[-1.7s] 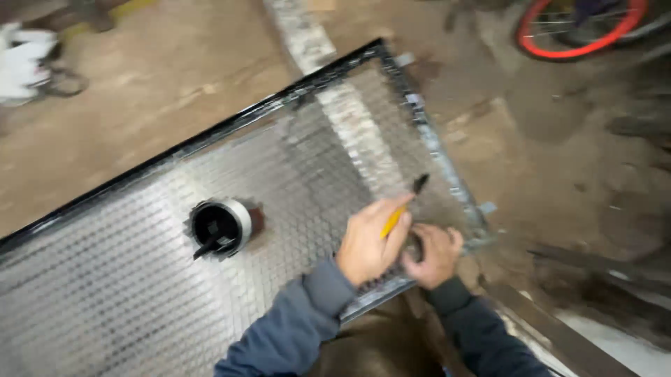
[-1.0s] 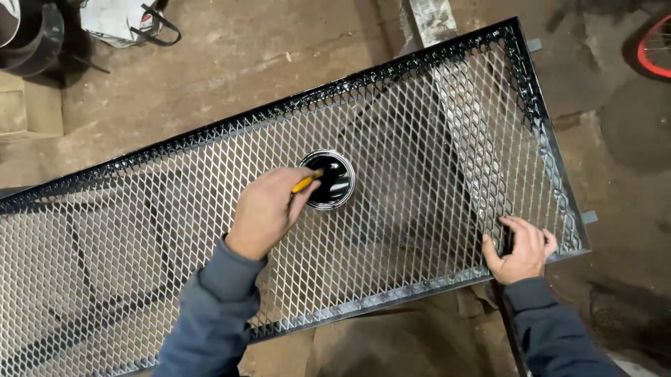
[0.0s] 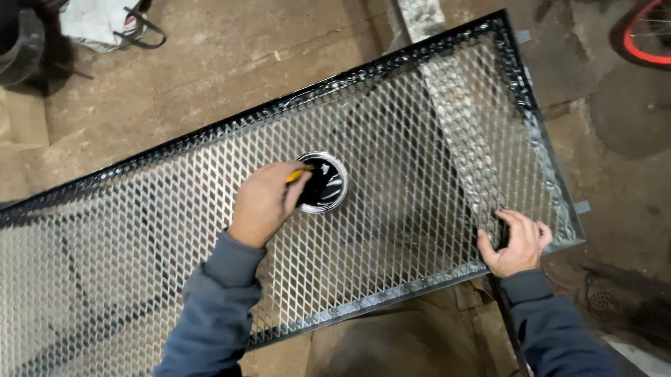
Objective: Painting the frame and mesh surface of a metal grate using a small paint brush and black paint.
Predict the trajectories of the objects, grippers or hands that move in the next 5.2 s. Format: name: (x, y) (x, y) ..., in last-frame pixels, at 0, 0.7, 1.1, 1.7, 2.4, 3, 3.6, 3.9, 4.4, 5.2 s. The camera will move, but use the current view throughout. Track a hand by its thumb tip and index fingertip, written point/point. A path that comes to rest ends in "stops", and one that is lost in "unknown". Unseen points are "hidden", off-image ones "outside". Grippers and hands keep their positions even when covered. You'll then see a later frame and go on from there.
small paint brush with yellow handle: (301, 174) (366, 186) (496, 129) (519, 127) (531, 119) (537, 134) (531, 98) (524, 105) (540, 113) (548, 132)
left hand: (305, 178)/(298, 167) (331, 177)/(357, 184) (493, 128)/(493, 126) (519, 126)/(515, 124) (537, 120)/(532, 116) (541, 127)/(537, 123) (541, 103)/(535, 100) (539, 103)/(532, 106) (550, 122)/(545, 119) (558, 151)/(559, 129)
right hand: (482, 232)/(500, 213) (479, 245)/(494, 227) (488, 254)/(502, 238) (492, 248)/(506, 234) (491, 249)/(503, 236) (491, 251)/(504, 238) (491, 253)/(503, 239) (490, 253)/(502, 239) (488, 254)/(500, 241) (486, 258)/(500, 244)

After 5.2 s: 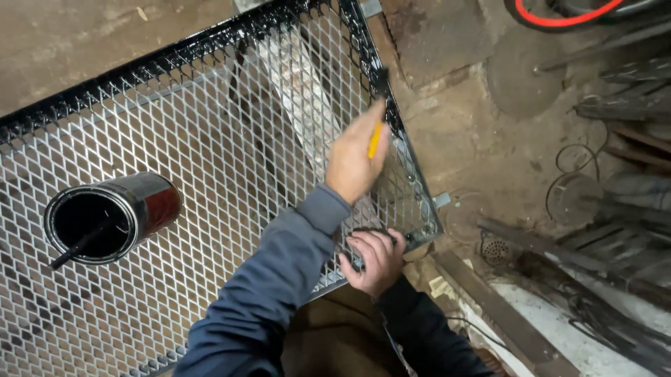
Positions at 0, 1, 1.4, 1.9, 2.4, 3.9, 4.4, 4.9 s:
small paint brush with yellow handle: (379, 117) (376, 106) (382, 141) (385, 149) (388, 133) (398, 145) (394, 143) (93, 252)
left hand: (391, 138)/(388, 113) (385, 107)/(376, 112) (394, 139)/(391, 133) (395, 141)/(385, 141) (399, 134)/(390, 129) (398, 143)/(397, 135) (385, 157)/(397, 141) (88, 266)/(76, 251)

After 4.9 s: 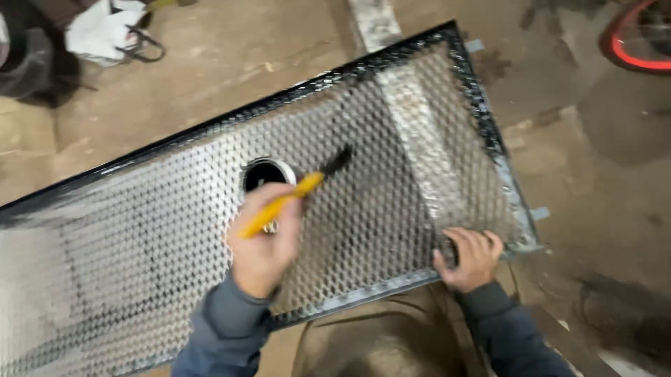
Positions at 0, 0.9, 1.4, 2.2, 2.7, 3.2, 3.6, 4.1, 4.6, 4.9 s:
small paint brush with yellow handle: (299, 192) (237, 181) (233, 181) (392, 193) (469, 161) (482, 157) (490, 173) (491, 171) (486, 178) (485, 178)
left hand: (294, 202)/(290, 189) (240, 187)/(238, 177) (237, 189)/(234, 179) (375, 194)/(383, 187) (472, 165)/(466, 159) (495, 153)/(488, 146) (501, 171)/(495, 165) (498, 171)/(493, 165) (494, 181)/(490, 175) (496, 178)/(492, 171)
right hand: (436, 249)/(447, 232) (426, 257)/(441, 235) (424, 252)/(440, 230) (419, 288)/(427, 272) (453, 298)/(467, 286) stops

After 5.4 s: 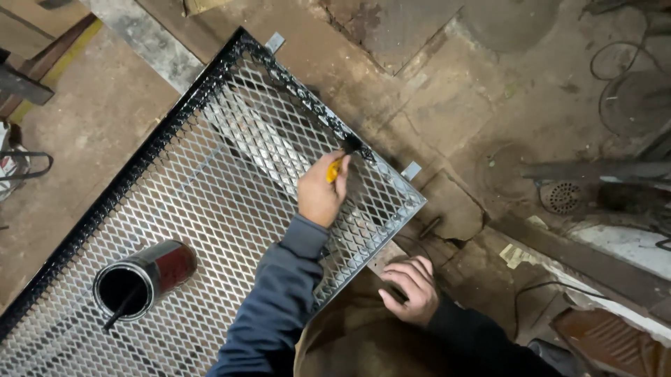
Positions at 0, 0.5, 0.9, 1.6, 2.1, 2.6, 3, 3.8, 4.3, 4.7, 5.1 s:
small paint brush with yellow handle: (340, 159) (334, 150) (319, 146) (352, 166) (356, 159) (336, 169) (339, 147) (339, 143) (314, 134) (377, 190) (374, 185)
left hand: (347, 159)/(341, 153) (341, 148)/(335, 142) (332, 145)/(325, 140) (353, 154)/(351, 160) (362, 154)/(363, 158) (337, 163)/(340, 157) (342, 141)/(343, 141) (343, 139)/(341, 133) (326, 136)/(324, 131) (380, 188)/(381, 178) (379, 189)/(377, 175)
right hand: (382, 288)/(386, 273) (382, 288)/(386, 273) (382, 287)/(386, 272) (384, 287)/(387, 272) (388, 287)/(390, 271) (392, 289)/(393, 273) (391, 289)/(392, 273) (391, 288)/(393, 272) (394, 283)/(394, 268) (391, 277)/(392, 263) (386, 274)/(388, 259)

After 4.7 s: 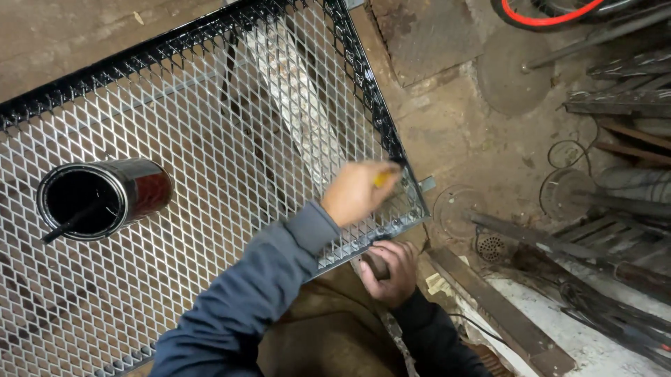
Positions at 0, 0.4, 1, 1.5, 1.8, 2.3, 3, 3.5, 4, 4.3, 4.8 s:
small paint brush with yellow handle: (387, 175) (388, 169) (380, 164) (379, 190) (384, 191) (333, 91) (337, 108) (286, 208) (10, 223) (50, 196) (66, 186)
left hand: (393, 174)/(394, 165) (393, 174)/(395, 161) (375, 173)/(376, 150) (377, 198)/(380, 175) (382, 192)/(389, 183) (342, 95)/(335, 72) (345, 120)/(343, 97) (287, 223)/(288, 202) (16, 231)/outside (60, 205)/(47, 190) (72, 194)/(66, 182)
right hand: (364, 262)/(374, 248) (361, 257)/(373, 244) (353, 241)/(364, 230) (355, 246)/(361, 226) (351, 243)/(358, 225) (352, 238)/(355, 227) (357, 234)/(360, 224) (358, 225)/(366, 216) stops

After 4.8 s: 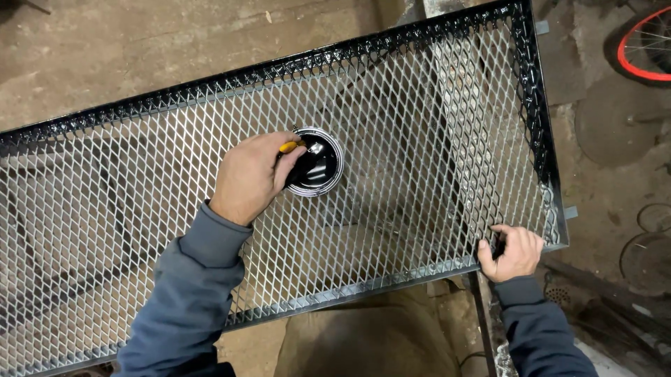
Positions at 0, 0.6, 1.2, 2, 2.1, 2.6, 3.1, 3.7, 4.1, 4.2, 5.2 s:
small paint brush with yellow handle: (297, 145) (256, 152) (381, 172) (524, 167) (520, 173) (515, 198) (515, 178) (508, 164) (512, 177) stops
left hand: (302, 152)/(296, 141) (242, 150)/(235, 150) (355, 165)/(366, 162) (525, 174)/(528, 165) (521, 175)/(523, 168) (517, 198)/(518, 191) (519, 183)/(521, 173) (506, 173)/(513, 162) (514, 182)/(515, 173) (510, 185)/(512, 176) (514, 181)/(516, 173)
right hand: (482, 240)/(495, 228) (480, 236)/(495, 223) (464, 267)/(482, 260) (502, 320)/(521, 319) (499, 318)/(519, 317) (501, 316)/(521, 312) stops

